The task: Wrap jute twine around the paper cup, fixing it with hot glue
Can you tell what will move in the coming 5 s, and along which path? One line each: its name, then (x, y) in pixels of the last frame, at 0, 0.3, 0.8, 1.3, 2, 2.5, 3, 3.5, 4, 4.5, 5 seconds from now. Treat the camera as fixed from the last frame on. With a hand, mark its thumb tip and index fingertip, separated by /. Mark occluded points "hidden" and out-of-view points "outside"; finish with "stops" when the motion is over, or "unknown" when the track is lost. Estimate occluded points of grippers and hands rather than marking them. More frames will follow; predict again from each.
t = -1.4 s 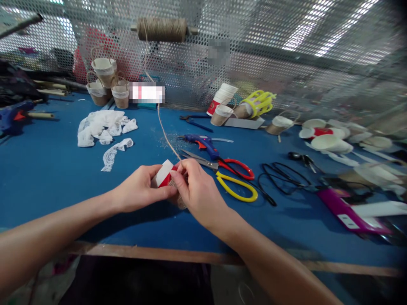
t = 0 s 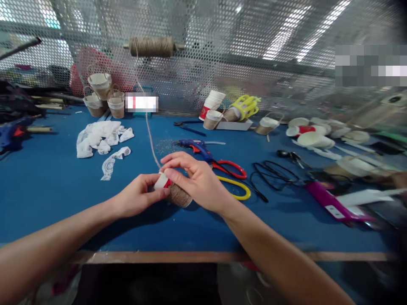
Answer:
twine-wrapped red and white paper cup: (174, 189) (176, 184) (172, 179) (165, 169) (165, 167) (165, 169) stops
blue hot glue gun: (198, 148) (198, 148) (196, 137) (202, 147) (207, 156) (207, 163) (200, 176) (196, 182) (199, 179) (200, 180) (205, 178)
jute twine strand: (152, 144) (144, 133) stops
left hand: (171, 191)/(170, 194) (170, 188)/(172, 190) (165, 184)/(167, 184) (160, 175)/(158, 179) (159, 172)/(157, 174) (157, 174)/(157, 176) (158, 174)/(163, 173) (159, 173)/(164, 168) stops
right hand: (166, 172)/(162, 175) (200, 134)/(197, 137) (200, 141)/(203, 137) (196, 158)/(200, 165) (194, 168)/(194, 170) (192, 175)/(194, 180) (190, 187)/(190, 187) (188, 191)/(196, 194) (189, 190)/(196, 193) (191, 190)/(197, 192) (195, 191)/(198, 186)

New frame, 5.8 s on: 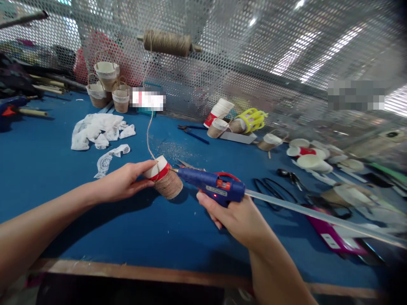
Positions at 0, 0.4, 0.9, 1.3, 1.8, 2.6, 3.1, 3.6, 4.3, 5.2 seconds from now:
blue hot glue gun: (214, 186) (214, 188) (202, 199) (217, 186) (217, 185) (217, 184) (217, 188) (215, 183) (214, 189) (217, 149)
right hand: (198, 196)/(202, 203) (197, 198)/(199, 208) (189, 206)/(196, 209) (198, 194)/(208, 208) (200, 191)/(208, 204) (200, 194)/(208, 205) (200, 195)/(207, 206) (200, 192)/(209, 206) (196, 199)/(204, 209) (208, 152)/(207, 161)

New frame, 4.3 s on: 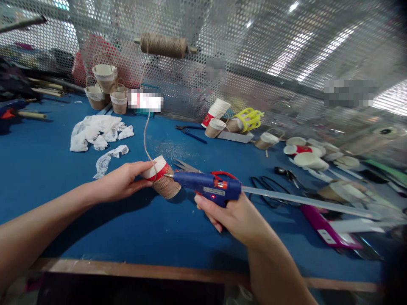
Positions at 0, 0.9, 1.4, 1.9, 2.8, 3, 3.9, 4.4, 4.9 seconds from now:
twine-wrapped red and white paper cup: (163, 178) (164, 177) (164, 177) (164, 179) (173, 192) (174, 192) (173, 193) (170, 191) (170, 191)
blue hot glue gun: (211, 186) (214, 148) (196, 152) (197, 153) (201, 157) stops
jute twine strand: (145, 134) (145, 134) (145, 134) (150, 129) (181, 125) (180, 125) (173, 128) stops
left hand: (154, 181)/(162, 175) (155, 181)/(154, 180) (154, 181)/(154, 181) (155, 181)/(150, 181) (161, 196)/(157, 197) (160, 196)/(156, 198) (159, 196)/(158, 197) (166, 202)/(165, 196) (165, 215)/(169, 194)
right hand: (193, 197)/(202, 207) (205, 151)/(205, 160) (193, 147)/(194, 152) (153, 150)/(155, 156) (182, 164)/(187, 174) (182, 165)/(188, 175) (179, 167)/(181, 178) stops

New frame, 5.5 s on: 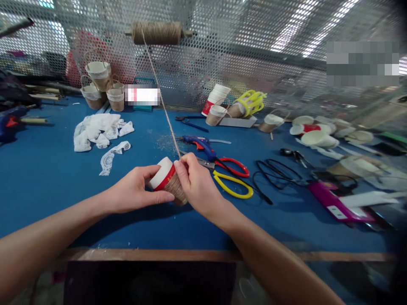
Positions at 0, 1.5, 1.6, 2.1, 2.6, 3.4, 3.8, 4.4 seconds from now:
twine-wrapped red and white paper cup: (170, 180) (170, 175) (169, 174) (166, 169) (164, 166) stops
blue hot glue gun: (202, 145) (202, 145) (202, 144) (221, 127) (207, 166) (199, 173) (204, 171) (206, 173)
jute twine strand: (168, 119) (151, 120) stops
left hand: (174, 195)/(172, 183) (165, 183)/(169, 179) (164, 182)/(167, 179) (161, 177)/(163, 175) (161, 172)/(163, 172) (161, 171)/(167, 167) (159, 173)/(163, 173) (158, 174)/(161, 176)
right hand: (177, 161)/(180, 169) (209, 140)/(210, 141) (204, 144)/(206, 143) (207, 144)/(207, 143) (195, 180)/(203, 189) (195, 184)/(193, 187) (197, 185)/(200, 192) (202, 193)/(195, 192)

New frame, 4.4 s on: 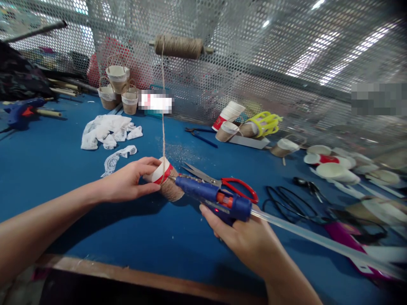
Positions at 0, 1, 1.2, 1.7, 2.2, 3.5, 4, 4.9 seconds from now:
blue hot glue gun: (217, 197) (221, 195) (213, 203) (223, 187) (223, 184) (213, 200) (218, 196) (220, 185)
right hand: (207, 215)/(198, 211) (205, 209)/(206, 221) (204, 216)/(199, 215) (204, 197)/(210, 210) (206, 195)/(213, 209) (200, 214)/(202, 224) (204, 210)/(204, 219) (205, 194)/(211, 208)

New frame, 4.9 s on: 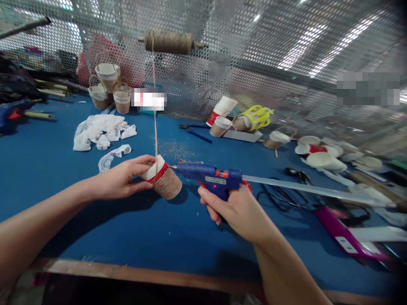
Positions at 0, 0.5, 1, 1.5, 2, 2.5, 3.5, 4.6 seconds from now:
twine-wrapped red and white paper cup: (163, 178) (164, 178) (163, 177) (165, 180) (168, 186) (167, 186) (172, 197) (176, 202)
blue hot glue gun: (214, 179) (216, 180) (221, 157) (206, 152) (207, 153) (210, 156) stops
jute twine strand: (156, 127) (156, 127) (156, 127) (156, 127) (155, 117) (180, 134) (192, 120) (191, 124)
spool of jute twine: (169, 42) (169, 42) (169, 42) (169, 42) (169, 42) (177, 24) (176, 39) (176, 39)
left hand: (154, 184)/(159, 185) (154, 183)/(159, 184) (155, 182)/(159, 182) (158, 185)/(157, 188) (159, 191)/(159, 192) (160, 194)/(160, 196) (163, 203)/(165, 204) (163, 212)/(173, 211)
right hand: (199, 188)/(205, 202) (199, 191)/(206, 203) (210, 166)/(211, 170) (204, 148)/(205, 151) (152, 117)/(149, 129) (179, 199)/(176, 212) (195, 165)/(193, 163) (190, 168)/(188, 166)

